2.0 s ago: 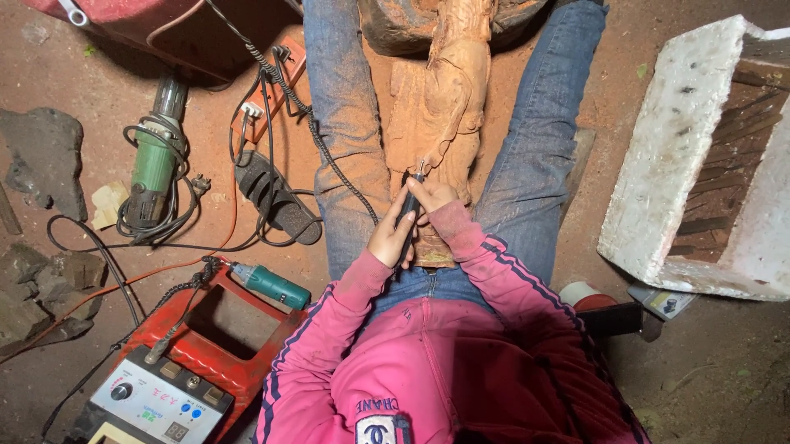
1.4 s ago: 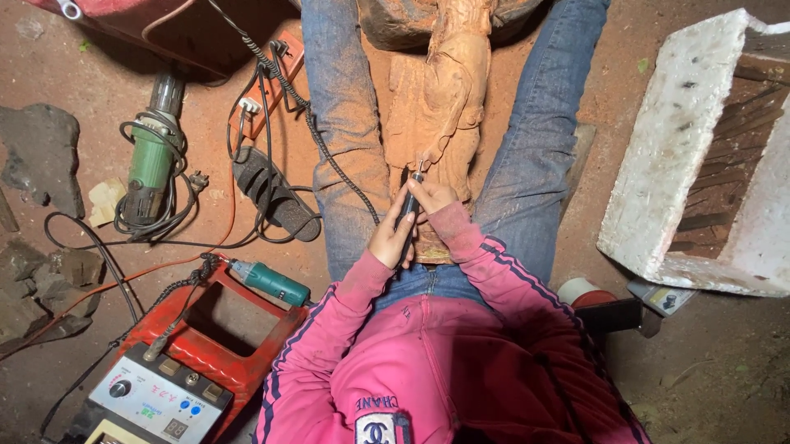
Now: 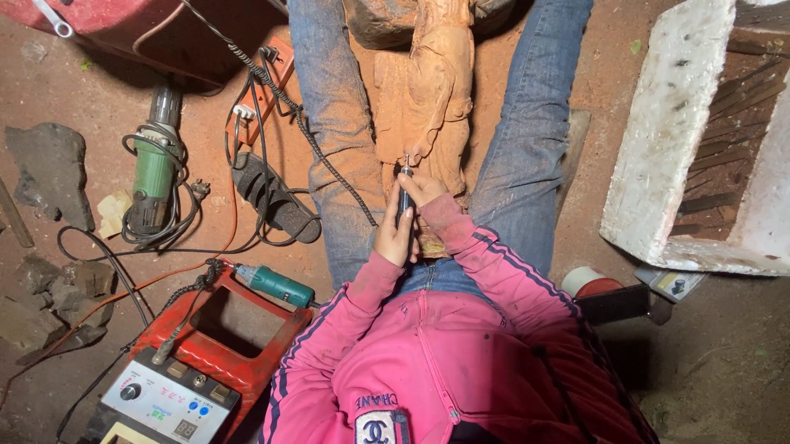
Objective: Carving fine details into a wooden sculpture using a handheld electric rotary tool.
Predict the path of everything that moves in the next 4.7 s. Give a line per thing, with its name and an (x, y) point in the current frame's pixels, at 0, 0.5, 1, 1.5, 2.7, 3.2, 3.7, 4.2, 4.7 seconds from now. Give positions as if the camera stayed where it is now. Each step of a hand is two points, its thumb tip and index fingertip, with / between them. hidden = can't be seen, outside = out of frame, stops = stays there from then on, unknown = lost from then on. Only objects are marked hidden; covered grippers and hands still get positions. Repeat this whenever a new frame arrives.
dark pen-shaped rotary carving tool: (404, 202) (405, 205) (404, 203) (404, 203) (404, 204) (406, 197) (407, 197) (407, 222) (414, 220)
left hand: (406, 210)/(395, 182) (407, 214)/(396, 185) (407, 214)/(396, 185) (407, 213)/(396, 185) (407, 215)/(396, 186) (410, 205)/(396, 176) (411, 207)/(397, 179) (410, 233)/(400, 202) (419, 237)/(411, 204)
right hand: (400, 177)/(403, 195) (398, 180)/(403, 200) (397, 180)/(404, 201) (397, 181)/(405, 204) (397, 181)/(405, 203) (405, 170)/(405, 190) (407, 173)/(404, 190) (404, 198)/(406, 215) (413, 197)/(413, 215)

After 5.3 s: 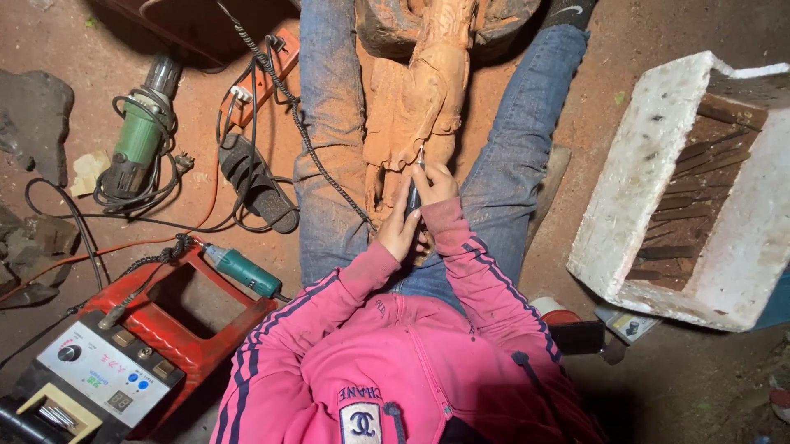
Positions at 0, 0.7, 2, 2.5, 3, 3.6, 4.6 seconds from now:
right hand: (412, 168)/(416, 188) (416, 167)/(420, 185) (418, 166)/(426, 189) (418, 165)/(425, 188) (423, 166)/(428, 186) stops

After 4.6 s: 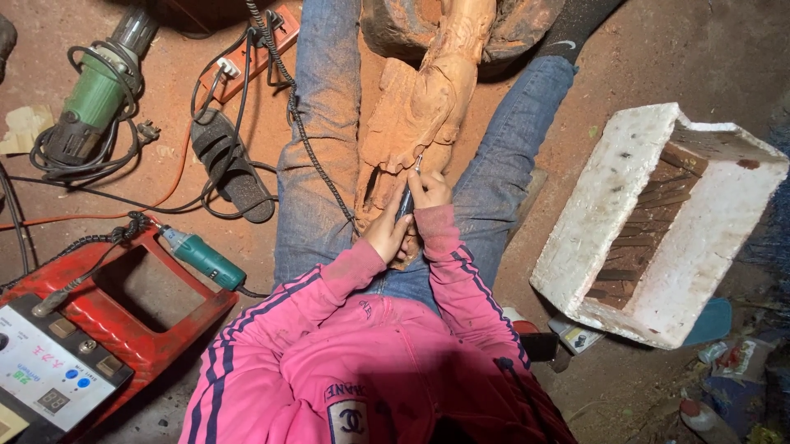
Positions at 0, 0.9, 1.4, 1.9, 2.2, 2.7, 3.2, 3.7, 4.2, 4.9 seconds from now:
dark pen-shaped rotary carving tool: (406, 202) (411, 199) (411, 198) (413, 197) (414, 195) (421, 191) (420, 192) (418, 195) stops
left hand: (408, 216)/(403, 182) (412, 216)/(408, 183) (413, 212)/(409, 179) (415, 209)/(410, 175) (414, 210)/(410, 178) (422, 204)/(419, 170) (421, 207)/(418, 172) (420, 210)/(417, 177) (418, 208)/(413, 175) (414, 208)/(409, 174)
right hand: (410, 172)/(411, 194) (416, 170)/(417, 194) (417, 168)/(418, 191) (419, 164)/(417, 187) (420, 164)/(418, 187) (428, 156)/(427, 178) (428, 156)/(427, 180) (423, 162)/(423, 185) stops

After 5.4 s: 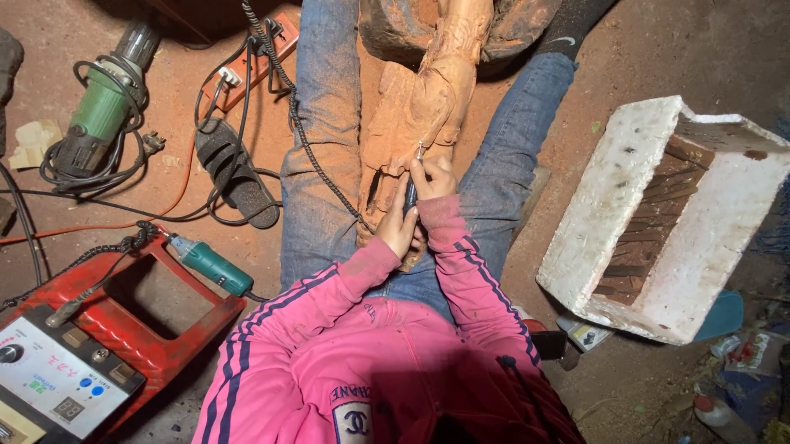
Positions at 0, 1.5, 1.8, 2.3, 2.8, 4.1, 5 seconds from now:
dark pen-shaped rotary carving tool: (410, 195) (415, 189) (416, 189) (414, 188) (408, 194) (374, 236) (368, 233)
left hand: (412, 208)/(405, 176) (418, 204)/(413, 170) (419, 203)/(415, 169) (417, 202)/(410, 168) (412, 205)/(403, 173) (372, 249)/(374, 219) (369, 243)/(368, 214)
right hand: (411, 160)/(412, 181) (420, 155)/(420, 179) (423, 154)/(420, 176) (420, 155)/(418, 175) (409, 159)/(413, 181) (375, 215)/(374, 233) (372, 214)/(371, 228)

